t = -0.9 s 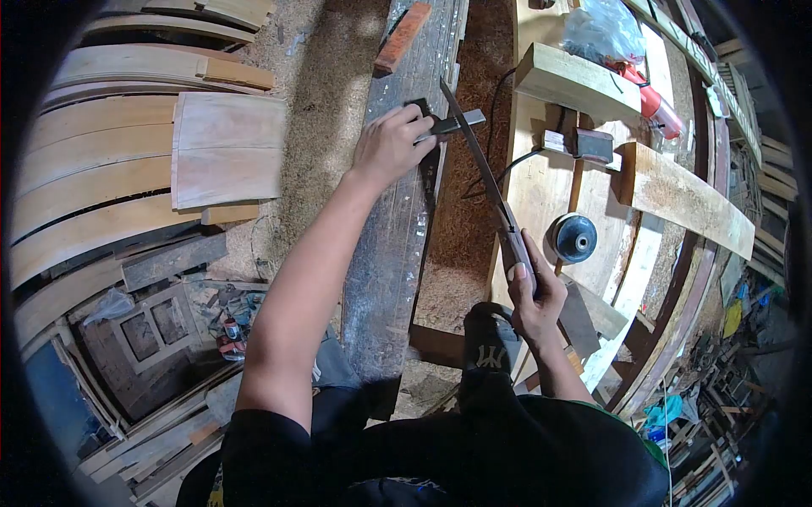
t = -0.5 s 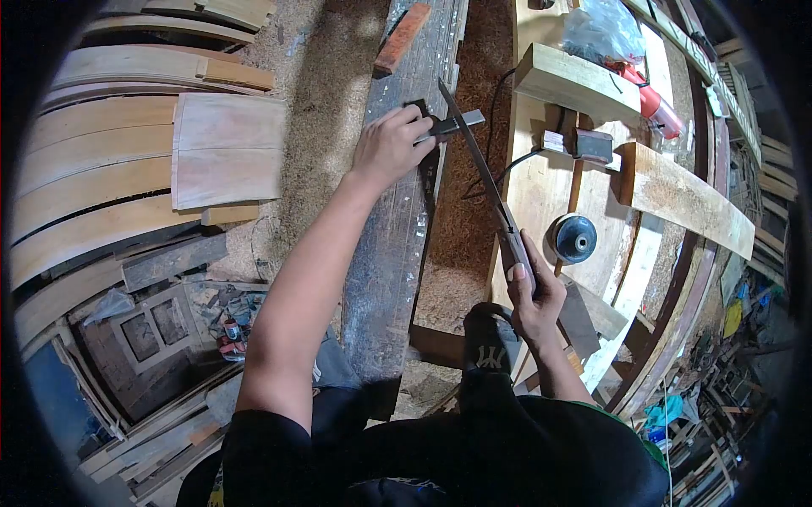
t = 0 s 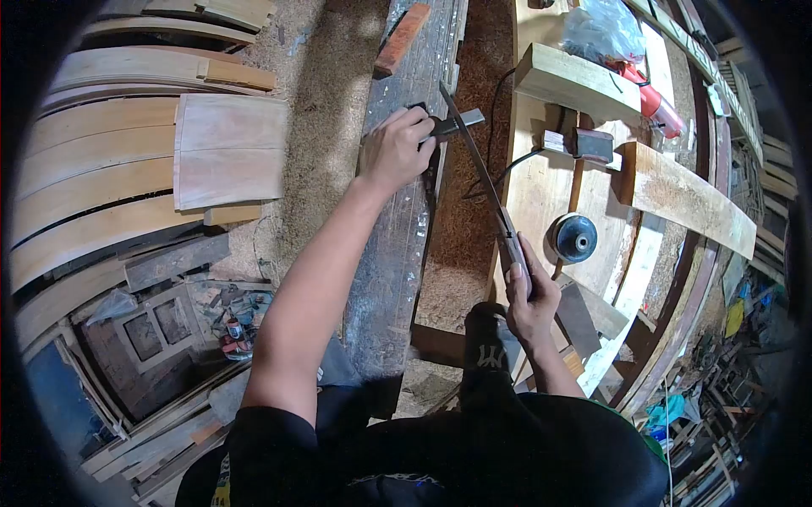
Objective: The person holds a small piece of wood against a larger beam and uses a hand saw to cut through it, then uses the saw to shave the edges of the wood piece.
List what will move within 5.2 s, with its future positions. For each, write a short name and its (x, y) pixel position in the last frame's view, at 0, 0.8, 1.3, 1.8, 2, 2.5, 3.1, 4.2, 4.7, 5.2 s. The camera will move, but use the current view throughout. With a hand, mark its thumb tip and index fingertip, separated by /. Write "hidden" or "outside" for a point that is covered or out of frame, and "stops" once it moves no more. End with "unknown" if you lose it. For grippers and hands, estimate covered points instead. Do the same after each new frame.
hand saw with narrow blade: (494, 195) (492, 195) (492, 200) (491, 193) (493, 195) (514, 193) (500, 202) (493, 199) (495, 198) (498, 185)
right hand: (514, 262)/(519, 233) (516, 263)/(521, 233) (516, 269)/(522, 239) (512, 261)/(518, 232) (514, 263)/(521, 234) (527, 271)/(537, 244) (523, 276)/(530, 246) (515, 269)/(522, 239) (518, 269)/(526, 239) (520, 259)/(526, 229)

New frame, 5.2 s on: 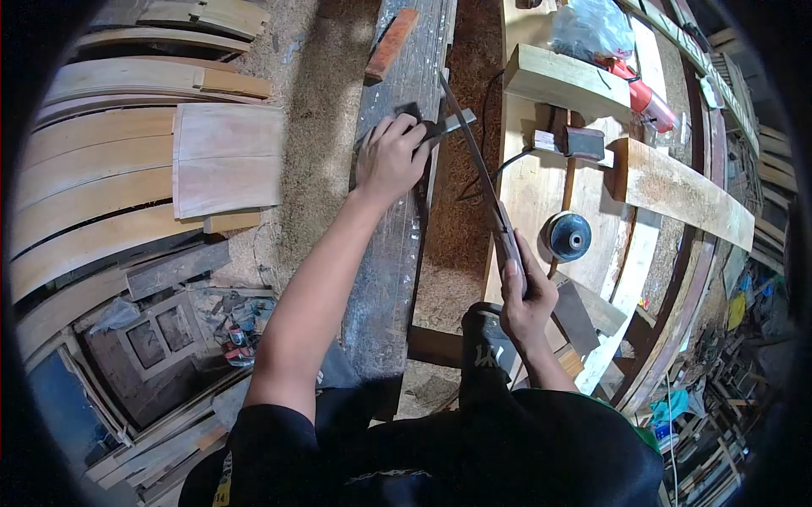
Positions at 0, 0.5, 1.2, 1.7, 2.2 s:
hand saw with narrow blade: (488, 186) (485, 200) (472, 193) stops
left hand: (426, 139)/(425, 129) (416, 136)/(418, 113) (412, 140)/(411, 121) stops
right hand: (512, 259)/(517, 229) (507, 269)/(514, 239) (494, 258)/(500, 229) stops

